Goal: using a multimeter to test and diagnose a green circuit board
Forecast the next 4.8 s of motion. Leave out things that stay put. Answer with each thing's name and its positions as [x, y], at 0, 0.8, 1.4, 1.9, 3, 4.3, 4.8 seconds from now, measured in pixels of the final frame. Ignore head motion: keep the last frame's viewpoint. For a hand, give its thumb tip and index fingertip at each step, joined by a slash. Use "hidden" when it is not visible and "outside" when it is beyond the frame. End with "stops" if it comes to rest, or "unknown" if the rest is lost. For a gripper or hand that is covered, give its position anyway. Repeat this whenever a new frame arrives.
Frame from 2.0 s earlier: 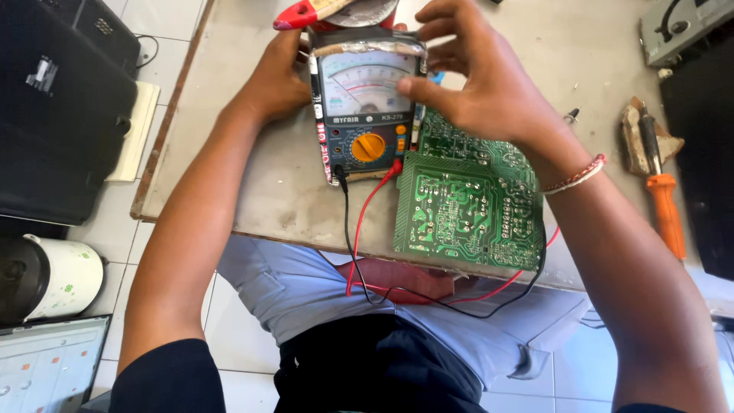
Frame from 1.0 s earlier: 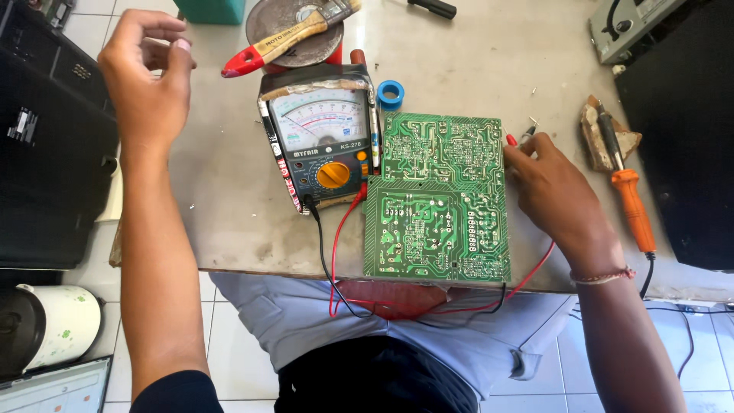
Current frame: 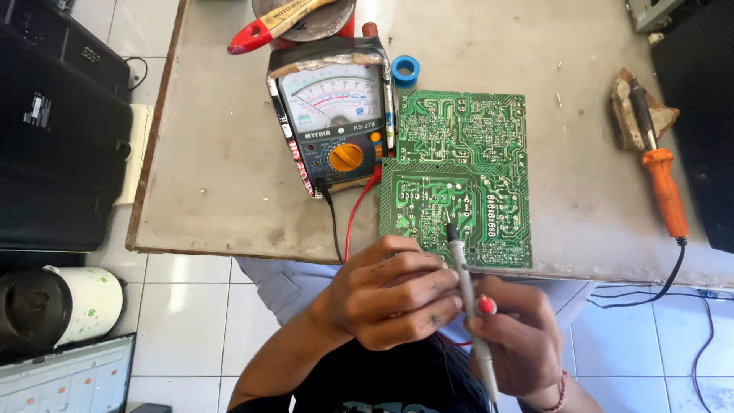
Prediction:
red-tipped gray test probe: [487, 312] [652, 249] [567, 229] [559, 187] [565, 204] [518, 245] [530, 257]
black-tipped light gray test probe: [468, 296] [328, 245] [318, 240] [330, 236] [347, 248] stops
left hand: [453, 310]/[461, 301] [363, 250]/[362, 238] [347, 237]/[359, 228] [376, 217]/[378, 209] [392, 222]/[385, 223] stops
right hand: [467, 312]/[475, 312] [659, 241]/[695, 209] [528, 213]/[521, 193] [505, 186]/[515, 171] [532, 186]/[543, 179] [505, 245]/[504, 216] [499, 233]/[518, 222]

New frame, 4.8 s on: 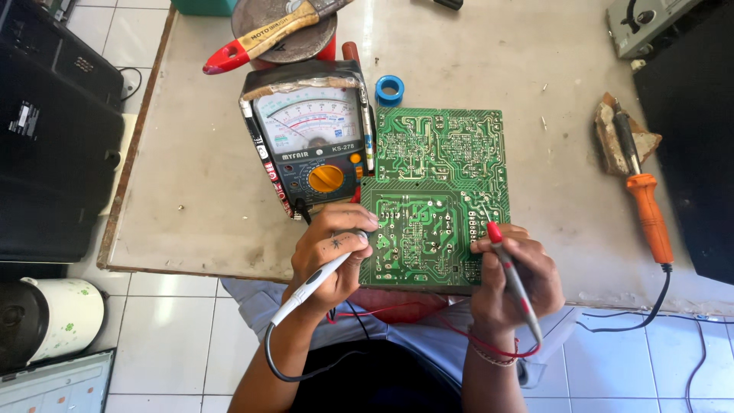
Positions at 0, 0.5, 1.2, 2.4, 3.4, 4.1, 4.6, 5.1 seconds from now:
red-tipped gray test probe: [514, 278] [527, 258] [494, 270] [495, 271] [495, 269] [498, 273] [507, 274] [506, 273]
right hand: [483, 253]/[501, 241] [493, 232]/[487, 220] [451, 247]/[449, 235] [451, 241]/[448, 236] [453, 240]/[449, 233] [453, 246]/[451, 236] [464, 252]/[458, 236] [462, 251]/[456, 237]

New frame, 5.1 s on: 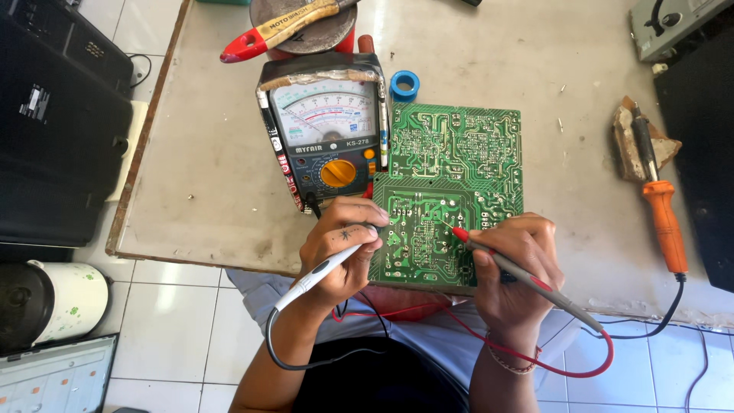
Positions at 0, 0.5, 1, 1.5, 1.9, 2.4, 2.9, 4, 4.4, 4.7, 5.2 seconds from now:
red-tipped gray test probe: [521, 275] [519, 273] [519, 274] [518, 274] [515, 278] [493, 290] [457, 287] [460, 289] [461, 280] [462, 285] [467, 288]
right hand: [477, 251]/[470, 237] [474, 247]/[468, 236] [473, 246]/[469, 235] [478, 245]/[469, 236] [479, 248]/[471, 243] [486, 279]/[482, 267] [443, 280]/[428, 265] [449, 283]/[430, 272] [450, 270]/[434, 261] [449, 275]/[434, 265] [453, 281]/[436, 268]

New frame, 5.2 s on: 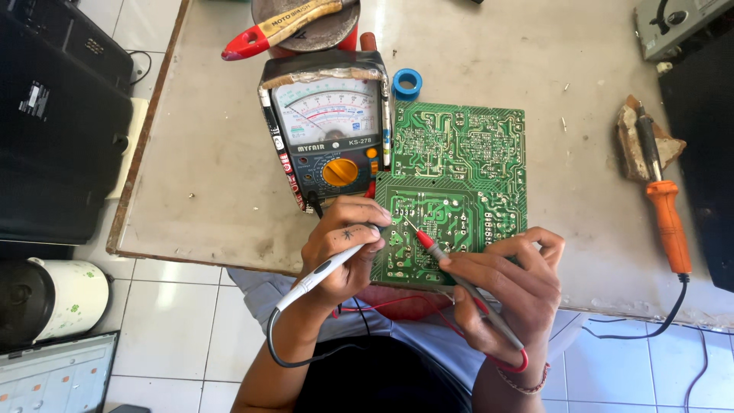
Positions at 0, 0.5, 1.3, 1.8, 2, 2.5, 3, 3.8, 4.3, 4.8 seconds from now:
right hand: [455, 281]/[438, 268] [463, 290]/[448, 279] [451, 266]/[449, 259] [450, 262]/[448, 257] [449, 263]/[448, 259] [450, 262]/[447, 260] [454, 263]/[452, 259] [449, 263]/[448, 259] [440, 262]/[437, 255] [439, 261]/[435, 256]

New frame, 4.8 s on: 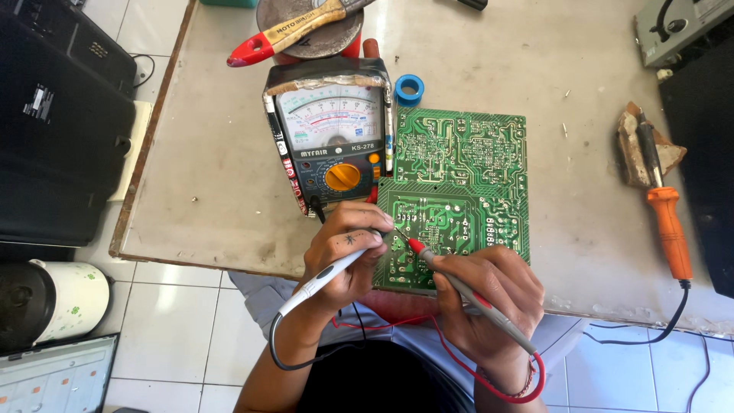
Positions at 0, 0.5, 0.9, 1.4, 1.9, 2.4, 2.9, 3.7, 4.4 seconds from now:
red-tipped gray test probe: [469, 295] [503, 310] [506, 315] [498, 310] [498, 311] [510, 321] [497, 314] [500, 318] [502, 318]
right hand: [439, 268]/[436, 263] [468, 283]/[462, 277] [476, 294]/[473, 289] [466, 285]/[464, 284] [466, 285]/[462, 286] [479, 295]/[474, 293] [469, 291]/[464, 289] stops

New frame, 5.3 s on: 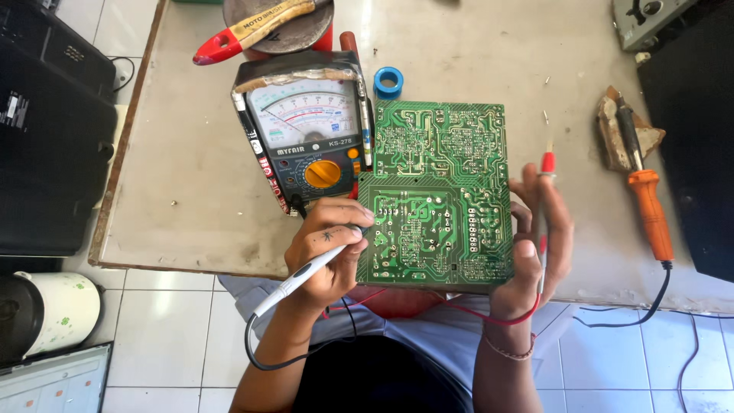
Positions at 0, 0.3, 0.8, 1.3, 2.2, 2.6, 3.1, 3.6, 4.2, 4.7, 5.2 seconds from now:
red-tipped gray test probe: [545, 224] [536, 228] [552, 327] [518, 340] [462, 313] [427, 301] [425, 301] [433, 321] [425, 340] [433, 353] [462, 354]
right hand: [537, 242]/[567, 183] [516, 250]/[528, 192] [539, 332]/[556, 317] [512, 332]/[517, 320] [453, 300]/[445, 273] [414, 291]/[402, 254] [412, 284]/[401, 251] [416, 303]/[403, 268] [415, 328]/[399, 294] [423, 337]/[406, 304] [455, 347]/[433, 314]

